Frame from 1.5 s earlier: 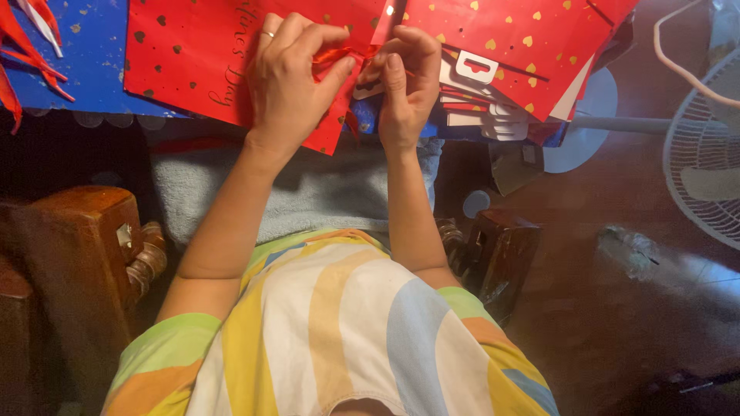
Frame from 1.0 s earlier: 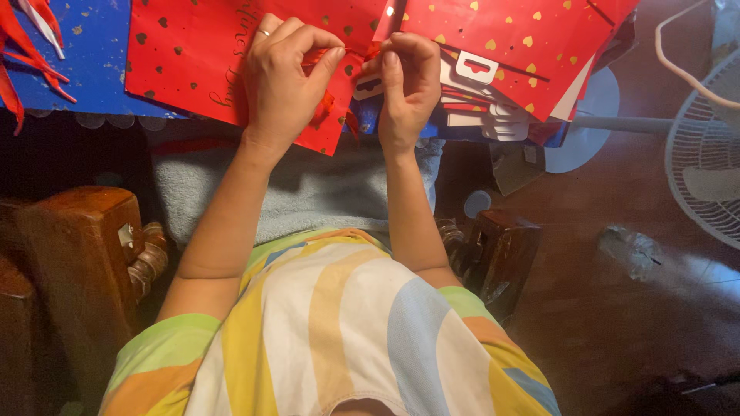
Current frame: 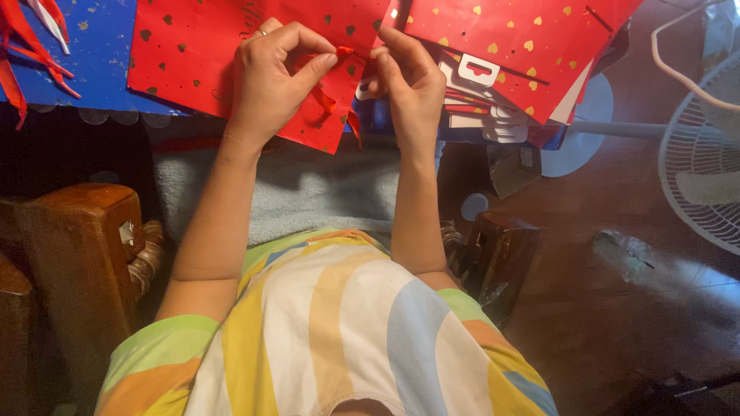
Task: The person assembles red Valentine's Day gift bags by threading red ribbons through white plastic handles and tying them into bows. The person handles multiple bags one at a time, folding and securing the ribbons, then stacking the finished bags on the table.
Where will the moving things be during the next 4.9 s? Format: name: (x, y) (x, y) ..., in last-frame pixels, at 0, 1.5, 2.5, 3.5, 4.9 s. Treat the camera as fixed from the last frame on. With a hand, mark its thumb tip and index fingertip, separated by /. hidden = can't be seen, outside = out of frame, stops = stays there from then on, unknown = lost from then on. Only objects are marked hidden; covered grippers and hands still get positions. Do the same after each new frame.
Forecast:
red gift bag with gold hearts and script lettering: (240, 55) (245, 59) (244, 59) (252, 59) (308, 48)
red satin ribbon: (328, 72) (338, 75) (322, 56) (336, 51) (334, 90)
left hand: (332, 56)/(325, 50) (302, 51)/(308, 37) (321, 95)/(306, 91) (360, 102)/(340, 83) (332, 117)/(314, 125)
right hand: (380, 55)/(382, 31) (382, 40)/(376, 38) (388, 38)/(379, 39) (380, 59)/(383, 64) (340, 99)/(339, 75)

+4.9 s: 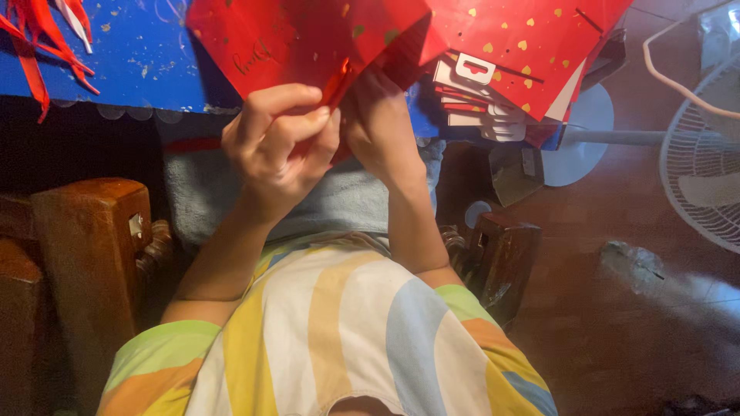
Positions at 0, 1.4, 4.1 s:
red gift bag with gold hearts and script lettering: (312, 44) outside hidden
red gift bag with gold hearts and barcode label: (520, 40) (520, 40) (567, 7)
left hand: (334, 106)/(317, 112) (329, 95)/(332, 80) (436, 9)/outside
right hand: (343, 96)/(342, 73) (371, 8)/outside (522, 404)/outside

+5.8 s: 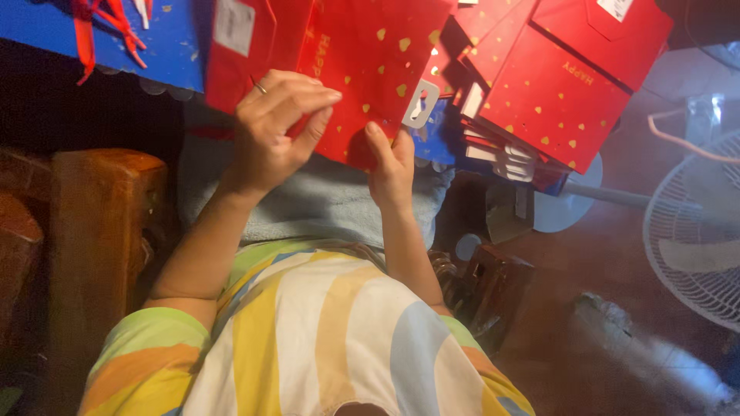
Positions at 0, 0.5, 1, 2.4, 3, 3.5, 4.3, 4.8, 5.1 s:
red gift bag with gold hearts and barcode label: (324, 64) (326, 69) (323, 75) (316, 87) (316, 87) (307, 89) stops
red satin ribbon: hidden hidden hidden (358, 86) (406, 104) (452, 189) (454, 251) (375, 143) (376, 144)
right hand: (374, 124)/(378, 101) (394, 126)/(451, 88) (367, 121)/(369, 85) (425, 125)/(425, 120) (556, 163)/(564, 141) (574, 202)/(554, 197) (597, 340)/(594, 345) (381, 121)/(386, 117) (379, 122)/(383, 116)

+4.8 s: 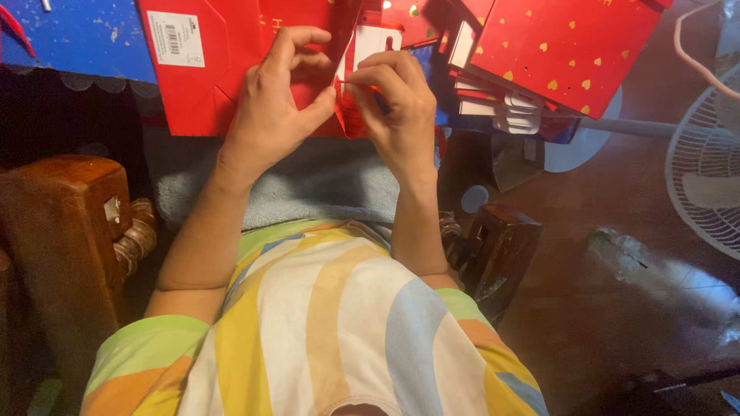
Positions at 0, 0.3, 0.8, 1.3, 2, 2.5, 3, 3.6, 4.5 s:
red gift bag with gold hearts and barcode label: (254, 60) (254, 61) (255, 62) (254, 57) (258, 47) stops
red satin ribbon: (349, 113) (351, 113) (344, 87) (346, 83) (340, 87) (338, 80) (314, 63) (280, 41) (247, 55)
left hand: (334, 90)/(322, 38) (335, 94)/(325, 44) (334, 88)/(327, 80) (332, 83)/(327, 68) (344, 95)/(338, 79) (333, 83)/(327, 76) (292, 48)/(283, 48) (253, 9)/(247, 14) (174, 2)/(180, 5)
right hand: (352, 86)/(357, 80) (351, 87)/(354, 79) (349, 91)/(356, 79) (351, 90)/(357, 78) (359, 87)/(357, 51) (358, 91)/(353, 75) stops

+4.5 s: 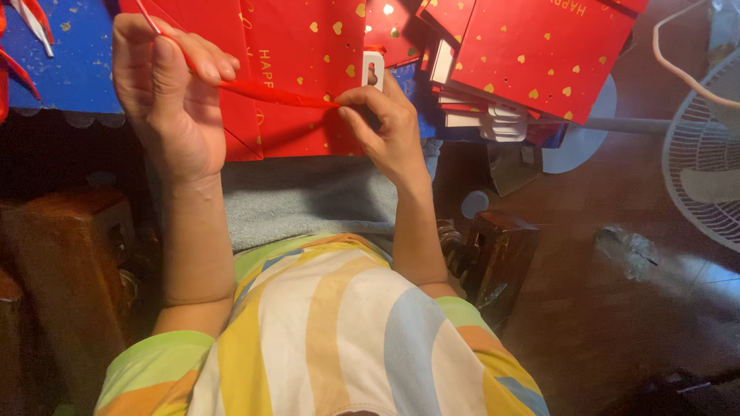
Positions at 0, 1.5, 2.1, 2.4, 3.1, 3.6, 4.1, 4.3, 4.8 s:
red satin ribbon: (237, 87) (196, 103) (234, 123) (273, 129) (292, 97) (291, 113) (252, 96) (255, 66) (259, 52)
left hand: (166, 44)/(172, 46) (79, 56)/(85, 57) (191, 47)/(199, 47) (295, 34)/(296, 31) (308, 48)/(301, 48) (319, 46)/(308, 42) (265, 23)/(266, 2) (247, 14)/(261, 10) (235, 5)/(248, 14)
right hand: (343, 112)/(344, 99) (343, 110)/(344, 99) (349, 99)/(376, 41) (391, 63)/(402, 15) (375, 54)/(353, 30) (341, 57)/(336, 33) (361, 43)/(355, 40) (375, 41)/(367, 38) (411, 48)/(399, 39)

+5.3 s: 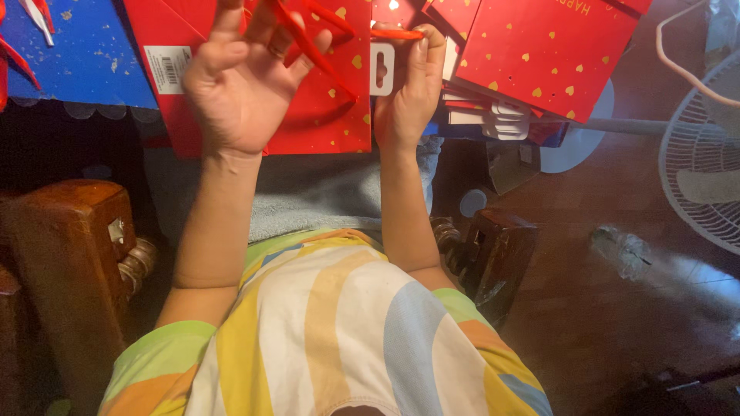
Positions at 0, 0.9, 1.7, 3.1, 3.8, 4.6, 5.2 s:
red satin ribbon: (295, 29) (291, 31) (305, 35) (343, 43) (398, 35) (450, 41) (434, 83)
left hand: (236, 44)/outside (354, 91)/(330, 95) (355, 95)/(341, 95) (316, 58)/(321, 40) (334, 75)/(324, 48) (360, 82)/(326, 54) (348, 88)/(337, 53)
right hand: (424, 42)/(417, 33) (421, 48)/(411, 39) (420, 49)/(408, 42) (461, 61)/(454, 45) (507, 78)/(504, 57) (567, 113)/(564, 71) (546, 111)/(540, 87)

